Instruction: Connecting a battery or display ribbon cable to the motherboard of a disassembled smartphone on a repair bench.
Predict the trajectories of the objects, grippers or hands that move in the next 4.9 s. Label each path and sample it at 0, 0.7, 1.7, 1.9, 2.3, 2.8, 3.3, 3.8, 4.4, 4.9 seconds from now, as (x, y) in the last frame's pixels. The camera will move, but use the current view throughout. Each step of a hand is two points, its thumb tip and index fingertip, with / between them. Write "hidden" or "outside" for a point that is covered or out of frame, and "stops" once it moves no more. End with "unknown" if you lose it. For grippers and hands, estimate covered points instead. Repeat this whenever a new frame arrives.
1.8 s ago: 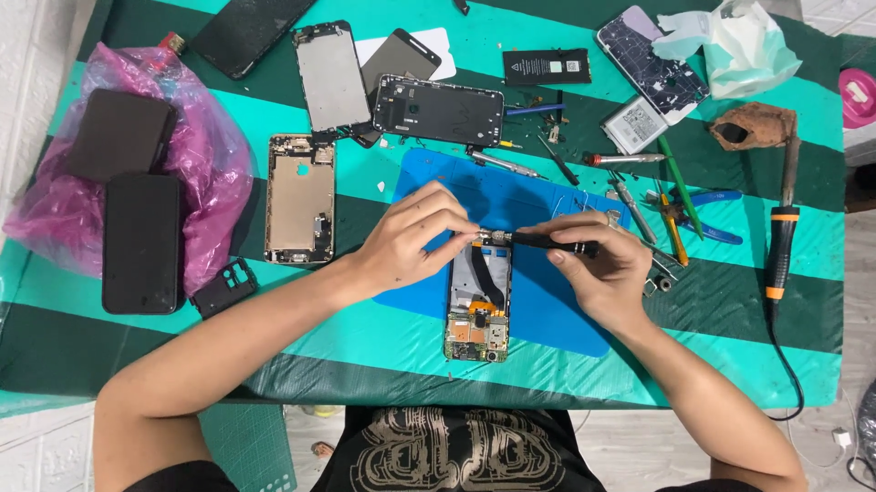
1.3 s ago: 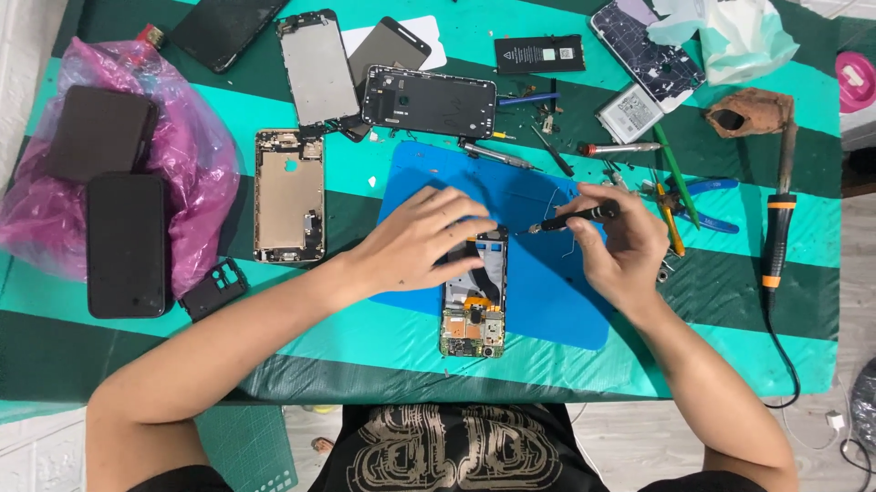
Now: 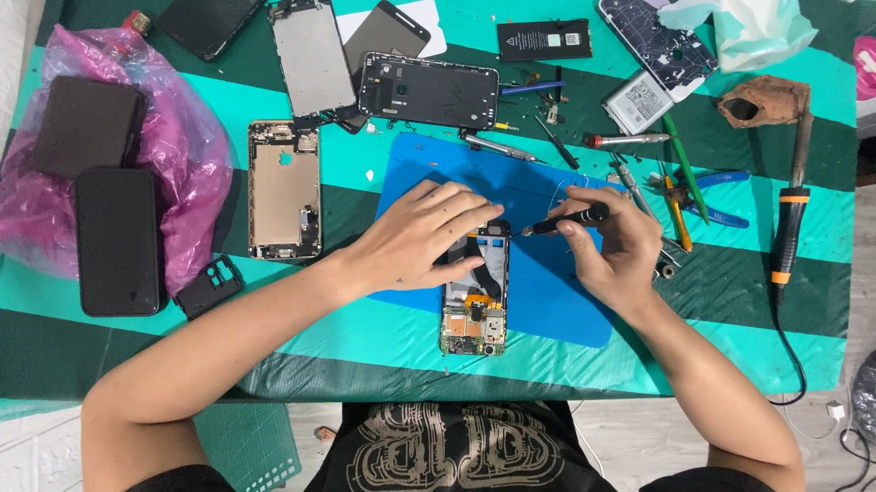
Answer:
black precision screwdriver: (565, 220) (560, 221) (517, 203) (515, 204) (513, 204) (503, 210) (495, 215) stops
left hand: (484, 260)/(497, 216) (452, 222)/(457, 219) (459, 225)/(457, 236) (458, 224)/(455, 236) (457, 223)/(454, 236) (454, 225)/(456, 237) (458, 227)/(453, 239) (457, 227)/(448, 240) (458, 226)/(457, 237) (459, 228)/(459, 238)
right hand: (564, 220)/(570, 186) (560, 216)/(558, 193) (507, 203)/(501, 176) (503, 205)/(496, 178) (502, 208)/(493, 181) (503, 213)/(508, 183) (487, 230)/(491, 196) (489, 220)/(481, 191) (488, 222)/(495, 192) (483, 226)/(487, 190)

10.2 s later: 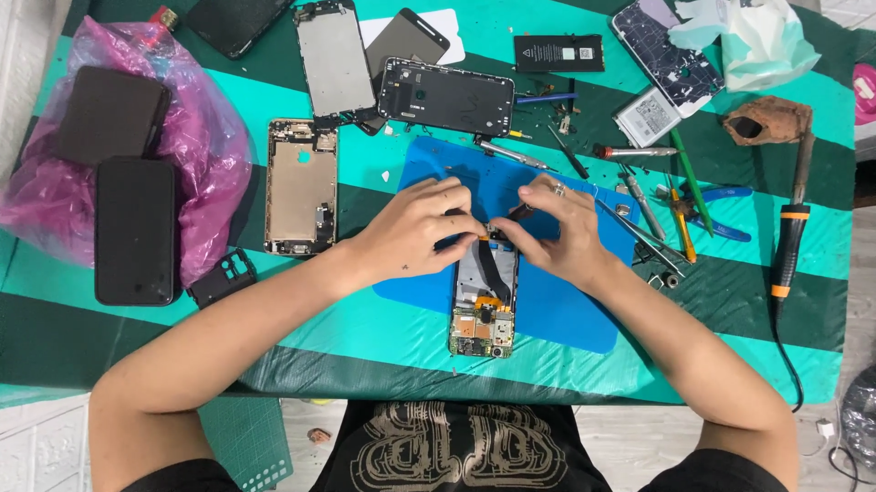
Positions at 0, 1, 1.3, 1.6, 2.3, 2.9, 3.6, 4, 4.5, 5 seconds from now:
black precision screwdriver: (517, 213) (516, 216) (554, 183) (551, 162) (558, 165) (553, 162) (542, 181) (544, 183) (543, 192) (542, 195)
left hand: (476, 231)/(469, 237) (471, 229)/(481, 243) (473, 226)/(478, 238) (454, 197)/(467, 203) (455, 194)/(466, 196) (461, 193)/(468, 189) (475, 204)/(474, 210) (470, 202)/(469, 210) (473, 207)/(473, 213) (476, 207)/(473, 214)
right hand: (499, 217)/(516, 191) (502, 220)/(513, 192) (537, 190)/(580, 151) (537, 164)/(571, 154) (547, 165)/(582, 152) (546, 161)/(578, 145) (537, 181)/(566, 152) (540, 182)/(571, 155) (531, 194)/(566, 170) (533, 196)/(563, 176)

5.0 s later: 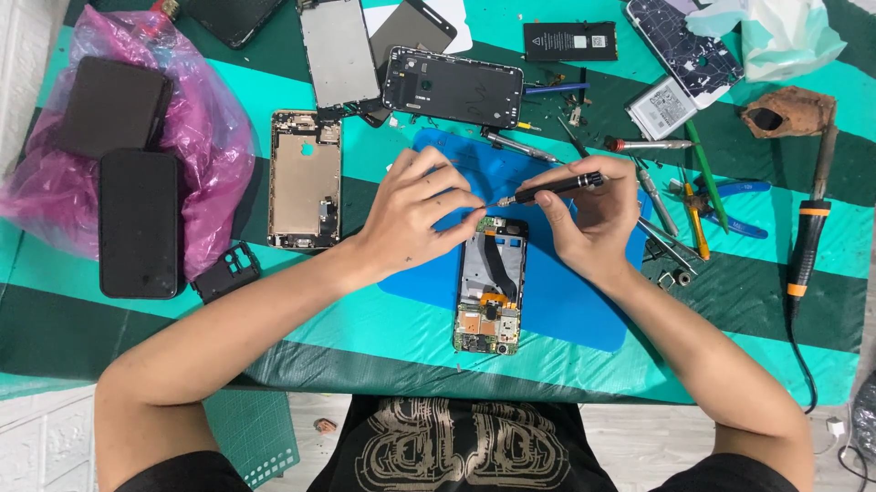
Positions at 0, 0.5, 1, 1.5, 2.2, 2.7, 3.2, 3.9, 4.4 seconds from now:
black precision screwdriver: (550, 190) (551, 190) (557, 192) (558, 194) (575, 204) (574, 206) (566, 209) (538, 232) (545, 230)
left hand: (482, 201)/(479, 209) (487, 207)/(482, 212) (488, 208)/(481, 212) (485, 206)/(478, 211) (494, 214)/(492, 214) (496, 218)/(492, 220) (493, 214)/(494, 216) (483, 211)/(483, 220) (489, 221)/(491, 212)
right hand: (541, 191)/(573, 170) (544, 188)/(574, 169) (551, 188)/(584, 168) (547, 193)/(585, 184) (564, 202)/(608, 187) (562, 206)/(605, 191) (557, 204)/(596, 195) (521, 235)/(546, 229) (523, 231)/(569, 206)

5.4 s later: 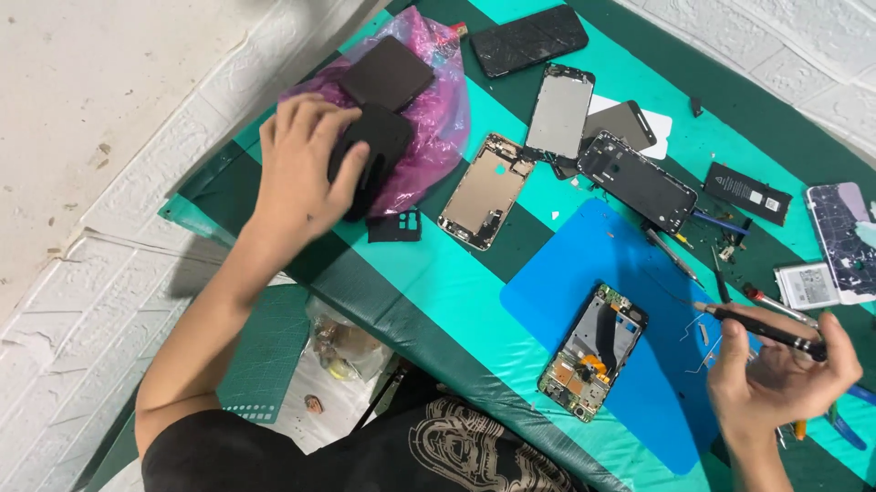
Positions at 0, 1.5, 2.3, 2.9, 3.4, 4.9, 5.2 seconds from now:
black precision screwdriver: (760, 328) (768, 329) (729, 336) (704, 332) (696, 329) stops
left hand: (364, 147)/(355, 114) (378, 168)/(333, 88) (654, 311)/(647, 314) (650, 313)/(641, 316) stops
right hand: (734, 330)/(821, 318) (740, 327)/(831, 305) (702, 334)/(795, 325) (682, 331)/(759, 314) (671, 330)/(732, 310) (677, 328)/(696, 313) (678, 326)/(699, 313)

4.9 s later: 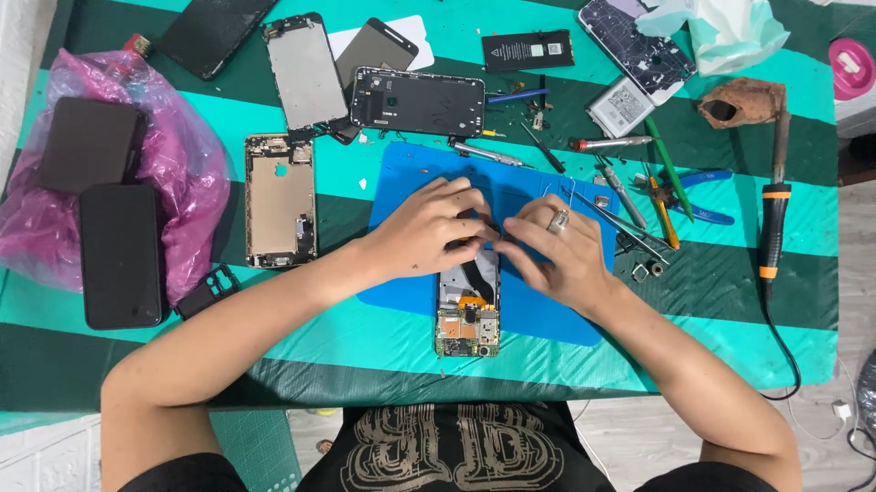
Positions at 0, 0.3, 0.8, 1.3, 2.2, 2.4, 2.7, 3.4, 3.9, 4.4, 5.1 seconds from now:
black precision screwdriver: (512, 235) (515, 234) (509, 235) (513, 234) (539, 217) (576, 193) (578, 189) (547, 198) (538, 199) stops
left hand: (483, 234)/(476, 238) (485, 232)/(478, 239) (484, 233)/(478, 238) (485, 234)/(481, 239) (464, 199)/(471, 206) (460, 187)/(469, 181) (456, 187)/(470, 167) (460, 193)/(470, 173) (462, 195)/(469, 178) (453, 194)/(468, 176) (455, 189)/(470, 168)
right hand: (500, 239)/(502, 219) (503, 236)/(505, 217) (509, 235)/(493, 220) (506, 235)/(498, 219) (519, 227)/(559, 170) (552, 198)/(563, 176) (567, 191)/(564, 180) (535, 205)/(540, 186) (524, 204)/(526, 189) stops

